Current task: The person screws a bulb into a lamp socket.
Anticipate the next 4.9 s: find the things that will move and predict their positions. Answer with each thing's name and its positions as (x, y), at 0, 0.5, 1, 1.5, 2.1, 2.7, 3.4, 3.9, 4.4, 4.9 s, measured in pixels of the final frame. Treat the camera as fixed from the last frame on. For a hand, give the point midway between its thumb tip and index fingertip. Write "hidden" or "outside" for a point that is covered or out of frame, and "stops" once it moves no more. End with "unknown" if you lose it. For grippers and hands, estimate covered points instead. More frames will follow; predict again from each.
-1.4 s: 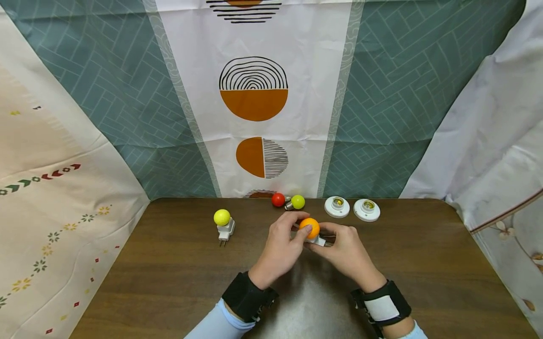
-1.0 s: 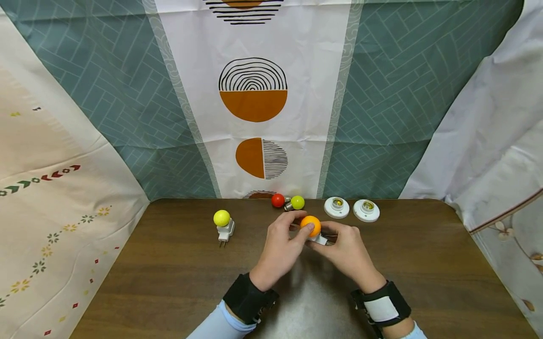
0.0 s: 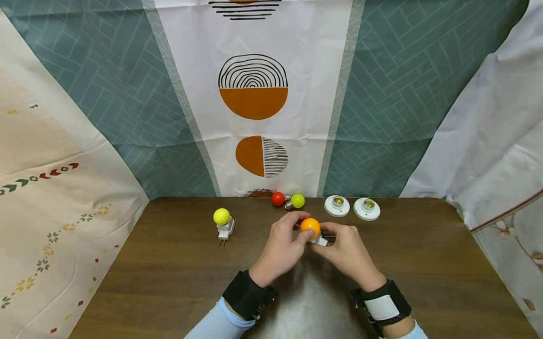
orange light bulb: (311, 228) (311, 226) (310, 228) (311, 229) (312, 226) (312, 221) (313, 222) (299, 224) (264, 237) (229, 256)
white plug-in lamp socket: (319, 240) (319, 239) (318, 241) (320, 243) (319, 239) (320, 237) (321, 237) (307, 238) (268, 255) (232, 272)
left hand: (311, 224) (310, 222) (311, 226) (314, 227) (314, 222) (310, 227) (312, 230) (299, 234) (262, 246) (225, 265)

